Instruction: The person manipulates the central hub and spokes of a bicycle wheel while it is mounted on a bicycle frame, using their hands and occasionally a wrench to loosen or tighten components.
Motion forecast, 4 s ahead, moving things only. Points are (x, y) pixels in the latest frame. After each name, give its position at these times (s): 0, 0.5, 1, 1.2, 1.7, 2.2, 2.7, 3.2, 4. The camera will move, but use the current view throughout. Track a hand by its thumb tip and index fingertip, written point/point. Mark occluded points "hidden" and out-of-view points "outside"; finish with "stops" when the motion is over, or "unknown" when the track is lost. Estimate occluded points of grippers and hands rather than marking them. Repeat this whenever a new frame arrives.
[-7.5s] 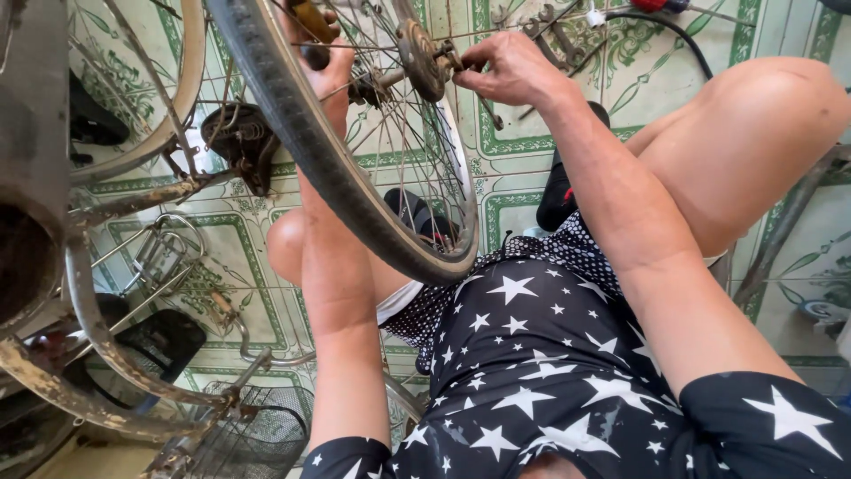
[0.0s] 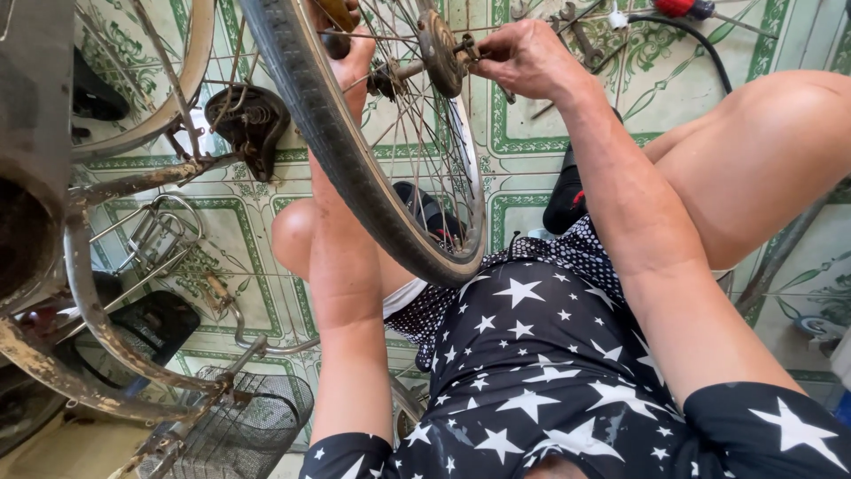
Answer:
metal wrench: (491, 73) (493, 78) (489, 69) (492, 96) (484, 123) (501, 77) (489, 55) (483, 46) (481, 47)
right hand: (476, 66)/(471, 53) (476, 69)/(474, 55) (474, 65)/(468, 54) (472, 75)/(474, 73) (463, 86)/(471, 93) (481, 70)/(480, 55) (473, 57)/(472, 39) (472, 48)/(473, 37) (476, 46)/(469, 38)

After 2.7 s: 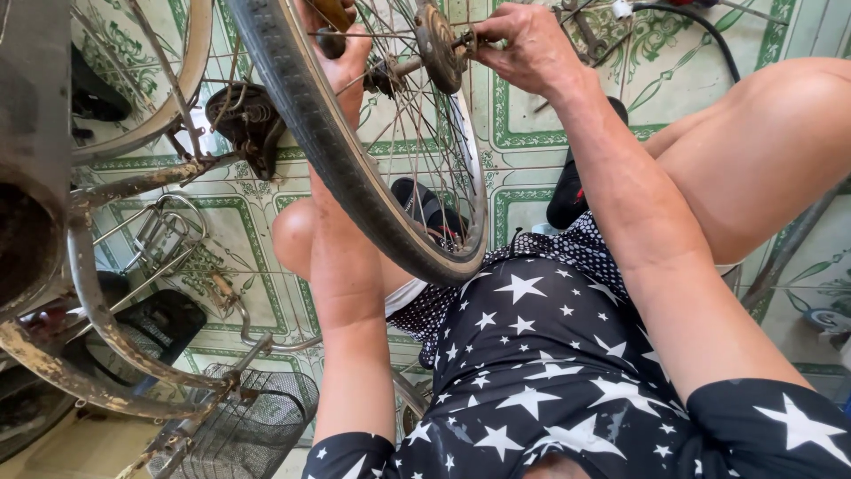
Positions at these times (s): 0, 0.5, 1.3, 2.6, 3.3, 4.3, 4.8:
metal wrench: (487, 51) (480, 42) (478, 43) (517, 87) (488, 47) (484, 66) (489, 111)
right hand: (470, 53)/(468, 36) (469, 45)/(469, 33) (472, 42)/(465, 34) (493, 75)/(492, 62) (474, 50)/(467, 32) (474, 56)/(467, 45) (470, 78)/(473, 78)

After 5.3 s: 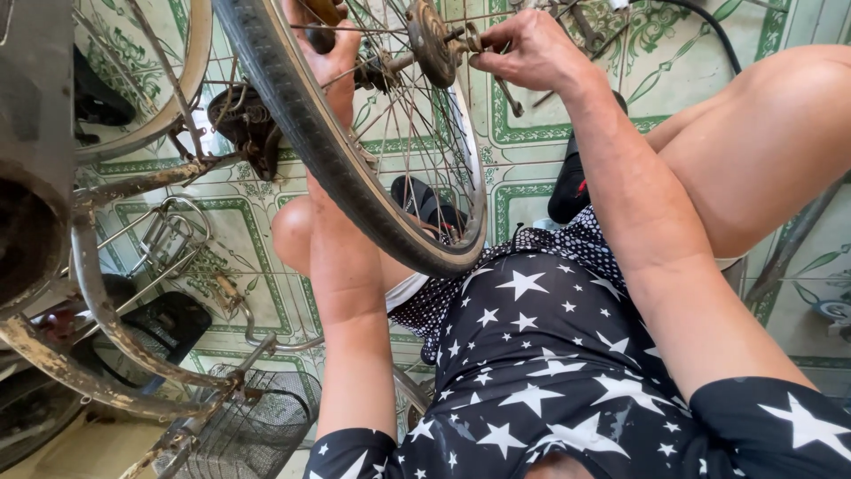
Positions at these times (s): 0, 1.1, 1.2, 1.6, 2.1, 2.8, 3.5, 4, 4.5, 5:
metal wrench: (496, 75) (479, 49) (478, 49) (485, 104) (496, 114) (488, 65) (488, 92) (485, 113) (499, 74) (488, 60)
right hand: (479, 61)/(476, 46) (459, 50)/(454, 42) (459, 51)/(455, 44) (460, 65)/(464, 67) (470, 84)/(477, 83) (466, 55)/(461, 41) (466, 64)/(463, 57) (458, 73)/(466, 78) (477, 59)/(475, 43) (470, 53)/(464, 38)

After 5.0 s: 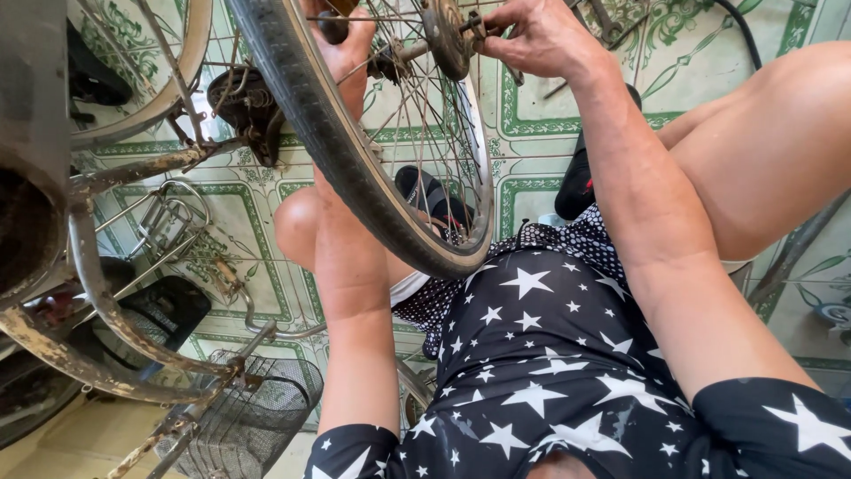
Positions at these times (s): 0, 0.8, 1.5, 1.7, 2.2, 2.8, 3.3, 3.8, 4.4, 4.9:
metal wrench: (499, 53) (495, 53) (494, 110) (493, 115) (501, 76) (499, 70) (495, 105) (494, 115) (499, 76) (498, 68)
left hand: (364, 15)/(345, 0) (365, 13)/(347, 13) (360, 13)/(341, 4) (358, 13)/(340, 1) (357, 14)/outside (362, 19)/(333, 4) (362, 19)/(340, 8) (359, 17)/outside (364, 20)/outside (363, 22)/outside
right hand: (480, 46)/(474, 29) (474, 49)/(472, 38) (467, 58)/(476, 66) (472, 67)/(480, 73) (484, 60)/(482, 48) (480, 53)/(475, 40) (474, 61)/(476, 63) (472, 69)/(479, 74) (481, 53)/(475, 41) (477, 53)/(475, 38)

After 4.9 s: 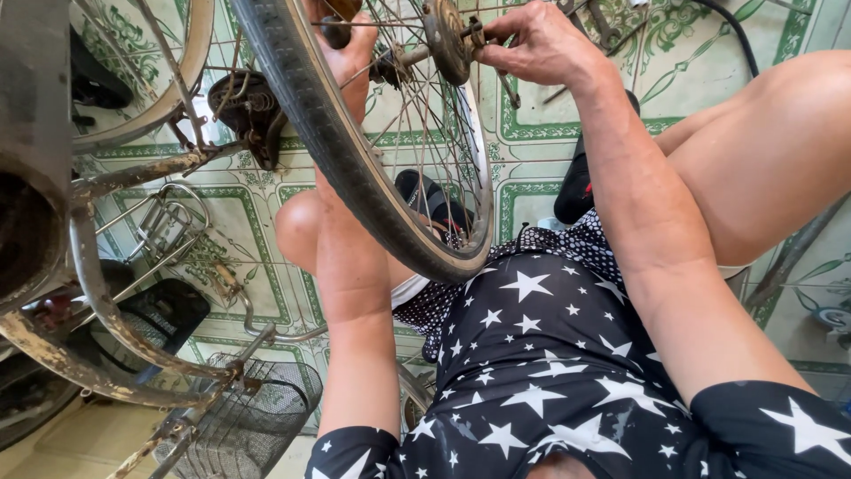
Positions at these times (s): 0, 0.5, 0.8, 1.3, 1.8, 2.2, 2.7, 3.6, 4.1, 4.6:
metal wrench: (499, 69) (502, 62) (499, 63) (493, 111) (506, 108) (497, 74) (495, 69) (489, 111) (508, 89) (495, 68)
left hand: (365, 22)/outside (363, 20)/(339, 9) (365, 21)/(341, 12) (359, 15)/(346, 22) (358, 15)/(342, 10) (362, 17)/outside (366, 20)/outside stops
right hand: (478, 53)/(476, 39) (479, 53)/(477, 40) (479, 53)/(477, 40) (470, 60)/(475, 67) (484, 72)/(488, 71) (480, 57)/(474, 41) (477, 54)/(473, 40) (466, 59)/(471, 65) (488, 64)/(490, 55) (477, 55)/(477, 40)

